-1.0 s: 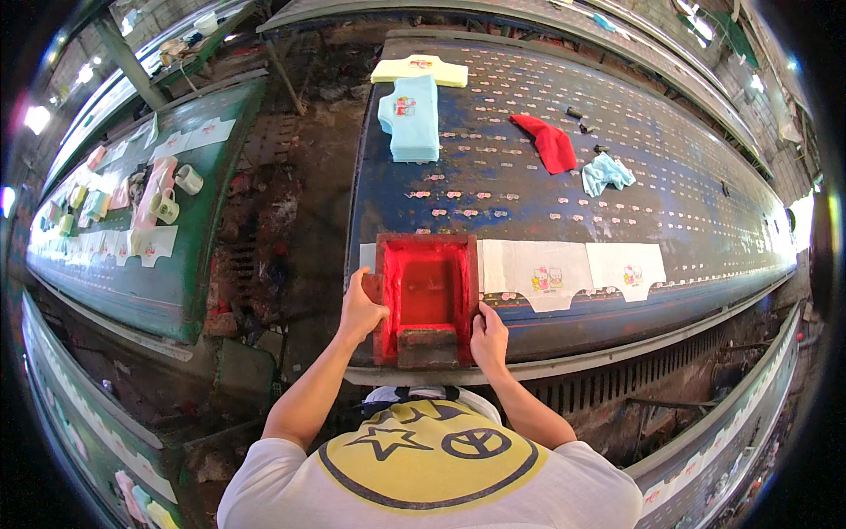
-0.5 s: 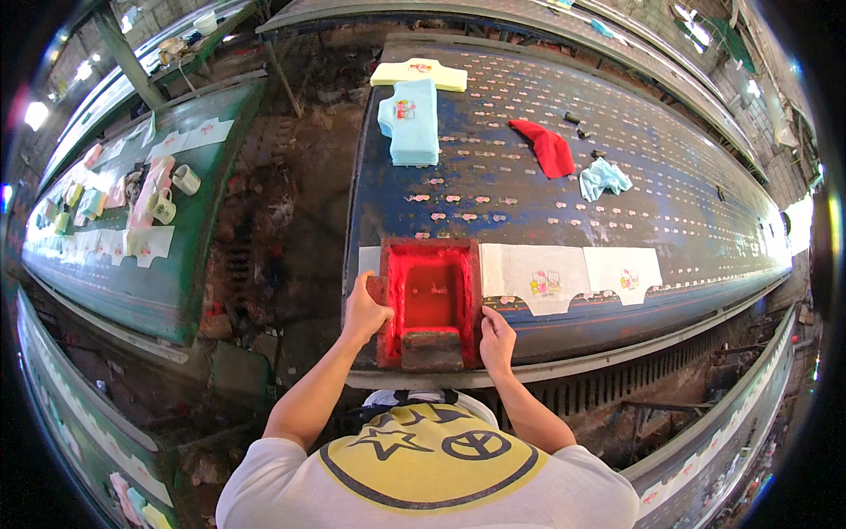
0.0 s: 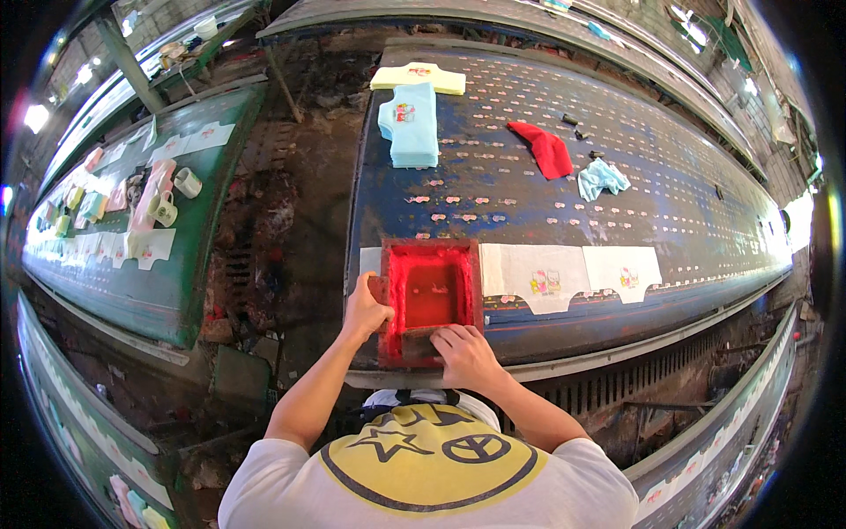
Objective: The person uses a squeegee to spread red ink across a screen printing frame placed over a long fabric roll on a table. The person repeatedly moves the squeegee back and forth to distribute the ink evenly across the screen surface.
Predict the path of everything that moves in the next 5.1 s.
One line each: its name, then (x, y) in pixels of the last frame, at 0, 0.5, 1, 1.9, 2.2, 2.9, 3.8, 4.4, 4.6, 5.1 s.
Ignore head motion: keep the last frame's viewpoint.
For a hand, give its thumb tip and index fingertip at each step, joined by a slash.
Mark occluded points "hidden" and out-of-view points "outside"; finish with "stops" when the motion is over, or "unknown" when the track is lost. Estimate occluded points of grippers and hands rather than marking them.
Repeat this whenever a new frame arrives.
red-inked wooden screen frame: (431, 303) (431, 302) (430, 302) (461, 294) (529, 294) (537, 298) (558, 291) (620, 291) stops
dark wooden squeegee: (430, 345) (420, 264) (436, 303) (452, 326) (526, 317) (537, 327) (557, 318) (624, 312) (625, 311) (621, 276)
left hand: (391, 312)/(373, 274) (385, 285)/(378, 274) (382, 285)/(374, 274) (423, 302)/(402, 268) (493, 300)/(473, 269) (505, 305)/(485, 274) (528, 302)/(507, 271) (600, 298)/(583, 270) stops
right hand: (443, 358)/(436, 341) (431, 268)/(427, 257) (453, 304)/(446, 297) (471, 340)/(464, 320) (543, 327)/(540, 313) (558, 332)/(553, 320) (581, 325)/(576, 309) (642, 318)/(638, 304) (642, 318)/(639, 304) (636, 280)/(635, 273)

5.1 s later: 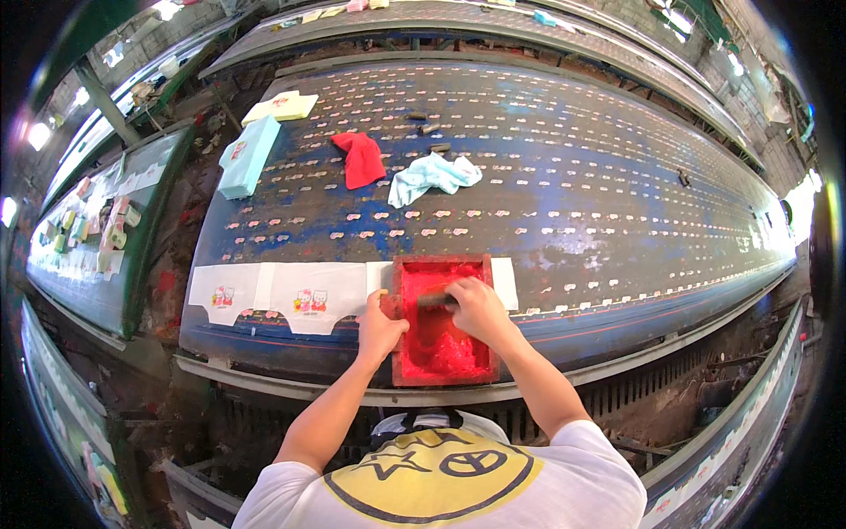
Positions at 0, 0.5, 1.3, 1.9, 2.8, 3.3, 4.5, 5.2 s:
red-inked wooden screen frame: (444, 320) (446, 320) (445, 319) (446, 319) (446, 318) (446, 319) (446, 319) (357, 330)
dark wooden squeegee: (440, 300) (445, 358) (429, 275) (437, 362) (448, 275) (451, 355) (446, 364) (372, 384)
left hand: (404, 323)/(383, 291) (404, 310)/(388, 292) (398, 302)/(390, 291) (398, 302)/(389, 290) (398, 303)/(389, 292) (397, 301)/(389, 292) (408, 318)/(385, 288) (316, 346)/(289, 313)
right hand: (454, 306)/(452, 297) (462, 375)/(454, 356) (439, 284)/(440, 273) (456, 374)/(447, 357) (459, 283)/(458, 272) (470, 365)/(462, 350) (458, 384)/(452, 360) (420, 375)/(426, 341)

